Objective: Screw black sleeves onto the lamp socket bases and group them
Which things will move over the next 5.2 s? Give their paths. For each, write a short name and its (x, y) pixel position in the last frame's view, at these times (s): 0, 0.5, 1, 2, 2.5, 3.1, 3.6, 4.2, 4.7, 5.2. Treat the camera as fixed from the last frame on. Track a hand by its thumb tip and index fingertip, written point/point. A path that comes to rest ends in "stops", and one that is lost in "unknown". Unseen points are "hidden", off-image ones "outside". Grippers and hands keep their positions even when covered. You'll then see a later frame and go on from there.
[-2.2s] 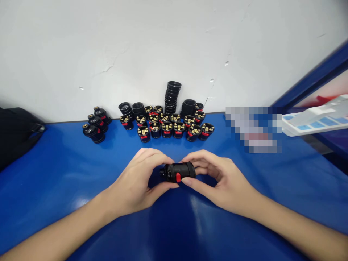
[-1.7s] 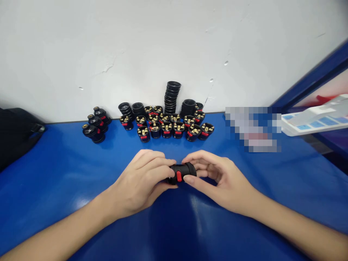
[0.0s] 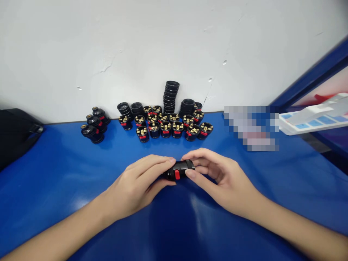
black lamp socket with cap and red switch: (177, 170) (173, 168) (119, 154) (84, 145) stops
lamp socket base with brass terminals and red switch: (126, 123) (126, 123) (126, 123) (126, 123) (128, 124) (129, 153) (155, 163) stops
black threaded ring sleeve: (136, 106) (136, 106) (136, 106) (136, 106) (136, 106) (136, 106) (136, 106) (138, 105) (168, 135) (179, 169)
left hand: (170, 181)/(177, 164) (162, 176)/(177, 162) (120, 159)/(124, 152) (125, 138)/(125, 111) (132, 137)/(132, 118) (134, 159)/(136, 149) (157, 169)/(162, 149) (138, 109)/(140, 110) (159, 138)/(164, 140) (166, 173)/(170, 155)
right hand: (184, 171)/(183, 161) (183, 169)/(179, 157) (184, 169)/(179, 159) (183, 171)/(178, 160) (183, 174)/(177, 164) (182, 183)/(170, 161) (181, 185)/(172, 158) (180, 186)/(172, 159) (183, 178)/(178, 145) (183, 179)/(181, 179)

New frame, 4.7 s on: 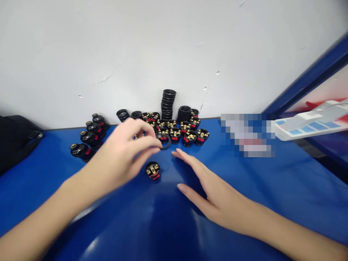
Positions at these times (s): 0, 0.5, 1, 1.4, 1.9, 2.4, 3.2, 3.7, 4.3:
lamp socket base with brass terminals and red switch: (153, 171) (153, 171) (167, 166) (171, 173) (171, 173) (171, 174) (172, 172) (171, 174) (170, 174)
black threaded ring sleeve: (164, 143) (175, 176) (180, 168) (182, 173) (182, 175) (182, 175) (183, 171) stops
left hand: (155, 145)/(161, 147) (162, 180)/(166, 162) (166, 175)/(171, 161) (174, 172)/(174, 170) (172, 179)/(173, 168) (171, 172)/(171, 173) (174, 181)/(173, 168) (170, 178)/(173, 169) (172, 183)/(166, 149)
right hand: (180, 185)/(174, 152) (179, 186)/(177, 186) (180, 180)/(179, 162) (183, 183)/(183, 172) (180, 188)/(180, 170) (182, 187)/(180, 173) (180, 177)/(178, 164) (177, 180)/(178, 168) (179, 180)/(178, 168)

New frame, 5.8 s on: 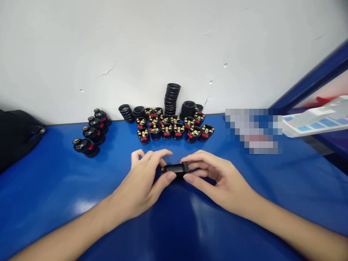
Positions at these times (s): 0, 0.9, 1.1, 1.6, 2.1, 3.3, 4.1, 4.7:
left hand: (171, 171)/(173, 155) (169, 174)/(176, 156) (172, 180)/(177, 158) (168, 172)/(174, 156) (172, 179)/(175, 154) (167, 170)/(173, 154) (170, 173)/(176, 155) (169, 172)/(175, 156)

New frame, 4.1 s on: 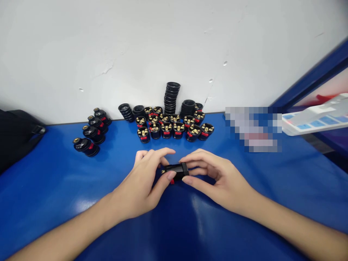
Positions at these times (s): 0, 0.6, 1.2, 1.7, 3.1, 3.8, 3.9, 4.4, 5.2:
black threaded ring sleeve: (185, 170) (186, 169) (187, 168) (186, 170) (186, 167) (187, 173) (188, 170) (181, 177) (175, 177)
left hand: (170, 172)/(176, 154) (169, 171)/(175, 154) (173, 177)/(172, 153) (168, 168)/(175, 154) (172, 173)/(164, 152) (175, 178)/(176, 164) (176, 177)/(178, 162) (177, 182)/(183, 160) (124, 112)/(126, 111)

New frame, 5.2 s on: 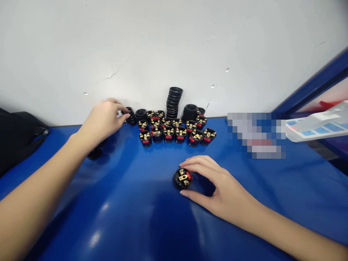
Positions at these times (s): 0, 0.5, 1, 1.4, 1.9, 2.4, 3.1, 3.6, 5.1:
black threaded ring sleeve: (177, 183) (177, 183) (178, 183) (179, 184) (194, 178) (195, 177) (195, 176) (193, 177) (195, 180)
black domed socket cap: (127, 111) (128, 111) (126, 101) (164, 166) (167, 171) (169, 175) (169, 174) (170, 175) (169, 179)
left hand: (127, 115)/(128, 114) (129, 115)/(131, 116) (127, 105)/(128, 105) (163, 173)/(166, 176) (169, 180)/(170, 159) (172, 178)/(180, 165) (176, 181)/(177, 169) (169, 174)/(174, 160) (181, 190)/(179, 171)
right hand: (183, 187)/(181, 174) (184, 187)/(180, 173) (184, 187)/(178, 173) (184, 187)/(183, 176) (187, 182)/(183, 171) (189, 182)/(187, 173) (187, 182)/(185, 170) (185, 185)/(185, 170) (186, 190)/(185, 174)

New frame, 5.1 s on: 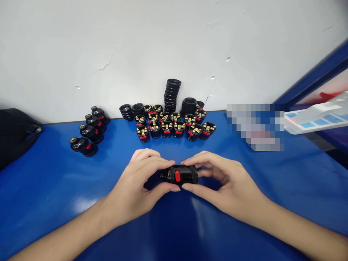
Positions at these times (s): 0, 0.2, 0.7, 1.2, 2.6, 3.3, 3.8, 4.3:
lamp socket base with brass terminals and red switch: (184, 175) (185, 175) (186, 175) (184, 172) (95, 173) (81, 160) (72, 159) (72, 159)
black threaded ring sleeve: (194, 175) (195, 175) (196, 174) (194, 172) (105, 175) (89, 163) stops
black domed socket cap: (167, 175) (168, 176) (173, 181) (166, 172) (85, 172) (70, 158) (66, 157) (66, 157)
left hand: (179, 185)/(177, 166) (177, 185)/(179, 169) (168, 180)/(177, 173) (178, 184)/(177, 161) (94, 167)/(78, 168) (78, 152)/(60, 158) (135, 150)/(135, 119) (144, 154)/(149, 129)
right hand: (185, 184)/(184, 169) (184, 186)/(185, 169) (184, 184)/(184, 170) (184, 181)/(184, 166) (183, 183)/(176, 172) stops

